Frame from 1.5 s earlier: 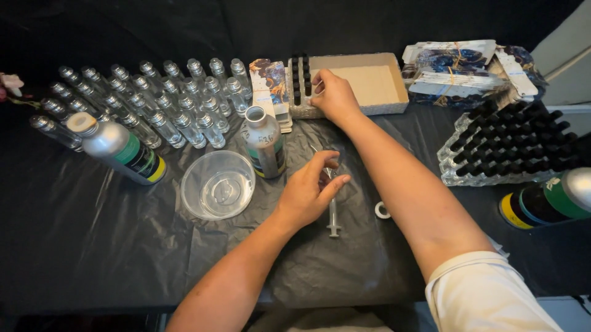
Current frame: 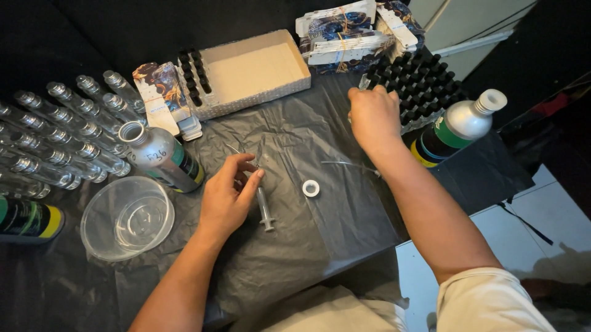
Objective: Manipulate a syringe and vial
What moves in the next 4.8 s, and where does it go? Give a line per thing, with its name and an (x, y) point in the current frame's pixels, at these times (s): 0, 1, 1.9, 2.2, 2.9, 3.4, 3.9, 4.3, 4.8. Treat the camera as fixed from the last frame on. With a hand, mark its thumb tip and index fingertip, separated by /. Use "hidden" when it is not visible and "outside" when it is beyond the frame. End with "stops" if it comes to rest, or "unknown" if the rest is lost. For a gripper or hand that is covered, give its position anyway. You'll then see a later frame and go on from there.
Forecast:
small square clear glass vial: (364, 85) (238, 168) (234, 172) (235, 171) (240, 173) (244, 176) (246, 174) (248, 184) (243, 181)
small black vial cap: hidden (254, 150) (290, 142) hidden hidden hidden hidden hidden hidden
black spray pump with dip tube: hidden hidden (246, 155) (248, 154) (257, 155) (265, 159) (267, 157) (265, 161) (260, 156)
left hand: (260, 172)/(252, 159) (254, 173)/(250, 155) (251, 171)/(246, 158) (253, 172)/(247, 158) (253, 174)/(254, 171) (250, 171)/(260, 179) (251, 168)/(257, 170) (244, 165)/(256, 180) (239, 161)/(244, 181)
right hand: (355, 114)/(354, 104) (246, 162)/(241, 149) (286, 150)/(284, 142) (272, 140)/(267, 130) (246, 160)/(252, 159) (247, 164)/(259, 171) (251, 155)/(261, 174) (250, 164)/(260, 171) (253, 167)/(252, 162)

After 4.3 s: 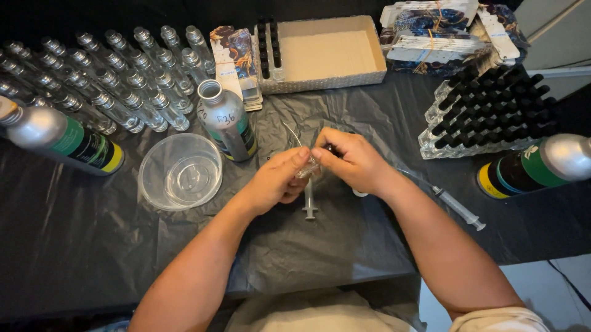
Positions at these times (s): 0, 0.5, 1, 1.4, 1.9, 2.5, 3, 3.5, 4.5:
small square clear glass vial: (306, 169) (301, 165) (295, 162) (300, 151) (304, 148) (307, 144) (314, 134) (334, 121) (334, 129)
black spray pump with dip tube: (329, 149) (324, 143) (329, 136) (374, 110) (364, 129) hidden hidden hidden hidden
clear plastic syringe with short tube: (309, 196) (309, 196) (309, 196) (309, 196) (309, 196) (309, 196) (309, 196) (310, 194) (312, 178)
left hand: (306, 149)/(313, 166) (302, 143)/(302, 164) (297, 137)/(302, 168) (298, 141)/(303, 149) (309, 155)/(307, 144) (309, 151)/(301, 131) (313, 150)/(300, 120) (319, 223)/(314, 189) (313, 203)/(321, 185)
right hand: (314, 149)/(320, 159) (315, 152)/(315, 148) (338, 142)/(335, 139) (372, 116)/(377, 107) (365, 136)/(369, 127) (316, 159)/(311, 128) (319, 149)/(316, 123) (333, 137)/(336, 112) (333, 142)/(336, 119)

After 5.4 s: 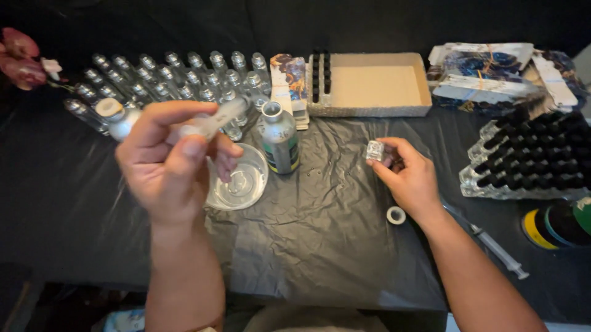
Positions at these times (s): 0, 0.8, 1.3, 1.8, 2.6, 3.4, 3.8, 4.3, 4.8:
clear plastic syringe with short tube: (217, 121) (249, 95) (248, 90) (241, 87) (235, 85) (239, 86) (219, 82) (203, 83) (198, 81)
left hand: (199, 136)/(208, 111) (242, 88)/(251, 68) (235, 74)/(249, 62) (225, 69)/(239, 51) (216, 67)/(230, 49) (206, 70)/(237, 58) (170, 62)/(225, 62) (141, 65)/(206, 62) (137, 63)/(200, 61)

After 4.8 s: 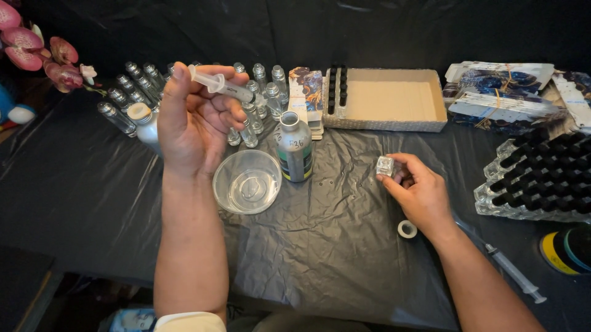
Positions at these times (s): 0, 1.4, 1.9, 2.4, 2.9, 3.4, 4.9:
small square clear glass vial: (385, 167) (366, 173) stops
clear plastic syringe with short tube: (226, 88) (297, 128) (314, 136) (314, 136) (301, 128) (294, 127) (304, 128)
left hand: (174, 69)/(230, 69) (240, 119)/(298, 119) (266, 125)/(315, 129) (271, 125)/(314, 127) (260, 117)/(300, 120) (255, 115)/(290, 116) (277, 122)/(294, 110)
right hand: (384, 179)/(390, 157) (362, 184)/(368, 166) stops

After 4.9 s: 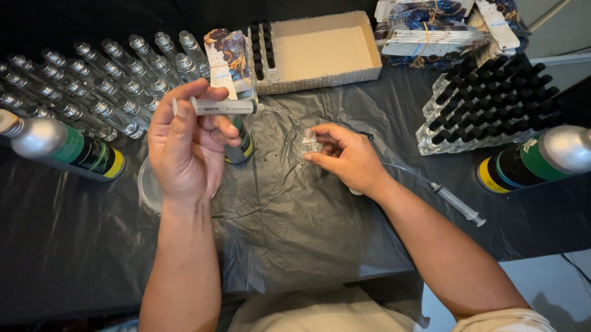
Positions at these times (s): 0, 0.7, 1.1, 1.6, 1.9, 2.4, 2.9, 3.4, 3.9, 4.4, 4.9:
small square clear glass vial: (310, 142) (310, 143) (311, 143) (311, 143) (311, 143) (311, 143) (311, 142) (311, 142) (314, 139) (323, 126) (336, 114)
clear plastic syringe with short tube: (220, 107) (220, 108) (220, 106) (222, 109) (227, 110) (224, 110) (229, 109) (232, 111) (211, 119) (274, 161) (310, 180)
left hand: (182, 107)/(202, 87) (172, 108)/(207, 88) (191, 112)/(202, 87) (190, 112)/(208, 86) (183, 111)/(216, 94) (190, 110)/(210, 88) (187, 112)/(217, 92) (192, 115)/(216, 97) (162, 129)/(190, 104) (293, 185)/(295, 163) (323, 217)/(326, 201)
right hand: (307, 156)/(309, 134) (307, 157)/(308, 134) (308, 156)/(309, 134) (307, 157)/(308, 134) (308, 156)/(309, 134) (308, 156)/(309, 135) (308, 156)/(310, 134) (308, 156)/(309, 133) (310, 151)/(312, 131) (321, 140)/(327, 105) (335, 126)/(346, 98)

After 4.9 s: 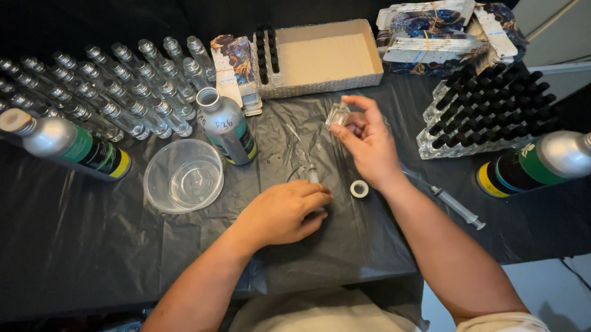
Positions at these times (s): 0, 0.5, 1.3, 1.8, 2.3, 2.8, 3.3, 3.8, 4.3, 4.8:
small square clear glass vial: (338, 116) (335, 122) (351, 104) (354, 106) (336, 124) (325, 138) (328, 131) (321, 138) (324, 138) (310, 147)
clear plastic syringe with short tube: (312, 180) (309, 193) stops
left hand: (325, 216)/(328, 201) (320, 198)/(321, 181) (308, 171)/(309, 161) (309, 170)/(309, 160) (308, 171)/(310, 162) (308, 171)/(310, 162) (308, 171)/(310, 163) (308, 170)/(309, 162) (308, 172)/(310, 162) (301, 157)/(296, 139)
right hand: (337, 128)/(348, 101) (328, 129)/(339, 100) (347, 112)/(367, 84) (344, 113)/(365, 87) (330, 136)/(341, 104) (322, 152)/(322, 123) (326, 145)/(329, 113) (318, 153)/(321, 118) (321, 153)/(326, 118) (306, 161)/(306, 134)

